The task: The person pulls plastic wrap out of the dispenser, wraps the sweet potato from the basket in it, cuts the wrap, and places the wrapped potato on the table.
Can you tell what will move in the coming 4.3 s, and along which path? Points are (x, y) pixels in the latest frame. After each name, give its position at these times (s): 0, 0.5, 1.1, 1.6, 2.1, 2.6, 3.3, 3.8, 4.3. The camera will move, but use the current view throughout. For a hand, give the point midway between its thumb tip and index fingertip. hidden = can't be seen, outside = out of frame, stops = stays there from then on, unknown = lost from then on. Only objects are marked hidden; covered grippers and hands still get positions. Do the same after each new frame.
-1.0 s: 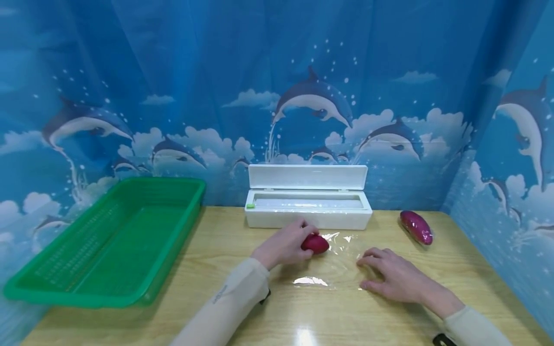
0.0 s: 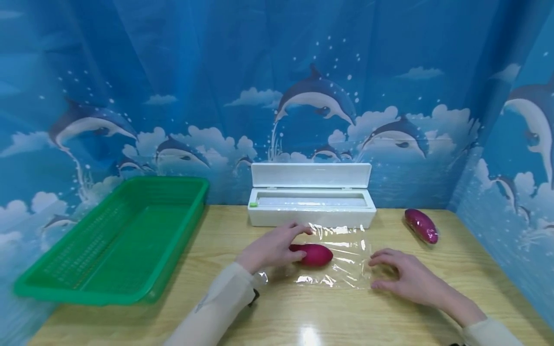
purple sweet potato: (311, 255) (308, 249) (308, 249) (308, 249) (308, 249) (308, 249) (308, 249) (308, 249) (308, 238)
clear plastic wrap sheet: (314, 259) (313, 258) (314, 258) (314, 254) (313, 251) (314, 245) (311, 238) stops
left hand: (308, 245) (265, 272) (253, 287) (256, 283) (256, 281) (257, 266) (259, 235) (297, 245) (308, 242)
right hand: (368, 276) (370, 293) (373, 289) (375, 278) (376, 274) (374, 264) (364, 240) (361, 240) (369, 235)

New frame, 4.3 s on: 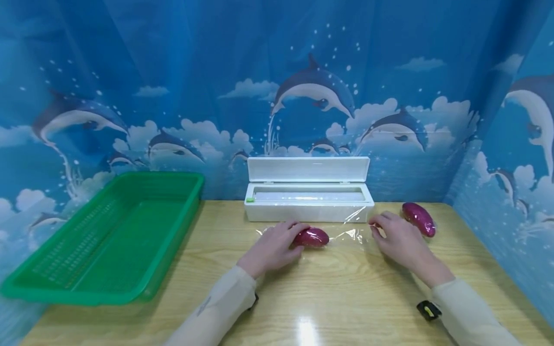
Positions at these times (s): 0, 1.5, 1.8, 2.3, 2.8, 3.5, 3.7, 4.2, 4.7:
purple sweet potato: (307, 236) (308, 224) (309, 224) (305, 228) (303, 232) stops
left hand: (306, 238) (297, 226) (296, 225) (282, 218) (254, 197) stops
right hand: (367, 230) (315, 223) (314, 223) (321, 224) (312, 211) (260, 198) (252, 199) (251, 202) (256, 202)

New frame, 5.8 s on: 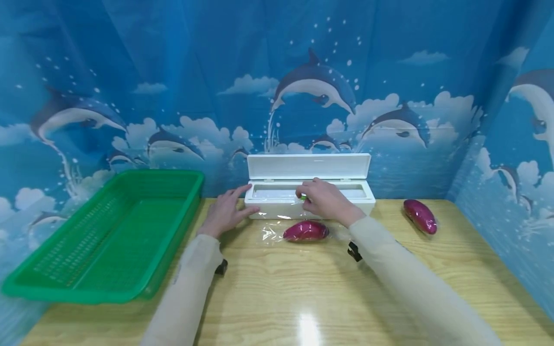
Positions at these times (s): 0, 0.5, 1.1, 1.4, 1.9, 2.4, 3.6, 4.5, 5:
purple sweet potato: (306, 231) (306, 231) (306, 231) (306, 231) (306, 231) (306, 231) (306, 231) (306, 231) (312, 246)
clear plastic wrap sheet: (307, 229) (307, 229) (307, 229) (307, 229) (307, 229) (307, 229) (307, 229) (314, 243) (321, 244)
small green sliding cutter: (302, 197) (317, 198) (342, 197) (342, 198) (342, 198) (345, 198) hidden (370, 198) (370, 198)
right hand: (300, 202) (316, 202) (340, 202) (339, 202) (339, 202) (343, 203) (355, 203) (368, 252) (369, 256)

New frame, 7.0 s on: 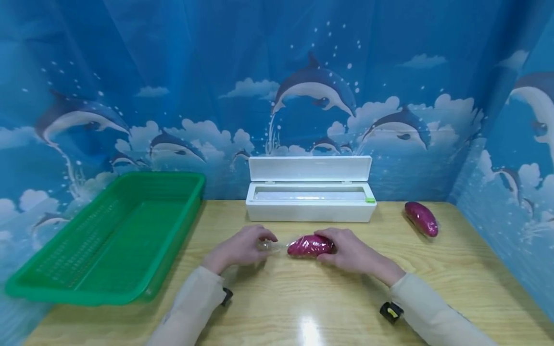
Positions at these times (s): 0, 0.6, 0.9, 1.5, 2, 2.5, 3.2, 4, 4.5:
purple sweet potato: (311, 246) (305, 258) (307, 255) (308, 245) (309, 245) (312, 245) (380, 225) (401, 209) (395, 212)
clear plastic wrap sheet: (305, 246) (303, 255) (307, 255) (308, 244) (308, 244) (311, 244) (380, 225) (401, 209) (395, 211)
left hand: (273, 249) (289, 248) (294, 247) (297, 241) (301, 238) (300, 232) (279, 211) (281, 209) unknown
right hand: (316, 247) (310, 256) (312, 248) (317, 240) (317, 247) (318, 249) (383, 230) (400, 212) (392, 217)

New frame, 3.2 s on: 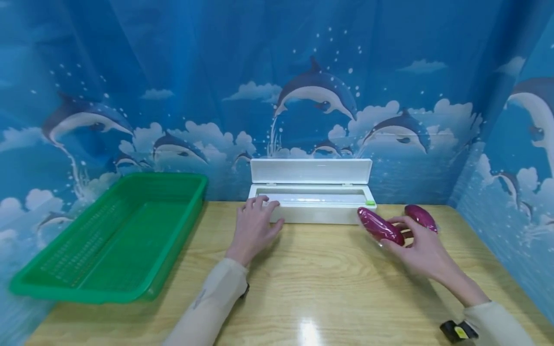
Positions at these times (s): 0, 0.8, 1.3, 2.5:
purple sweet potato: (380, 227) (401, 211) (395, 214) (395, 214)
clear plastic wrap sheet: (380, 227) (401, 211) (395, 214) (395, 214)
right hand: (383, 232) (400, 215) (392, 219) (389, 219)

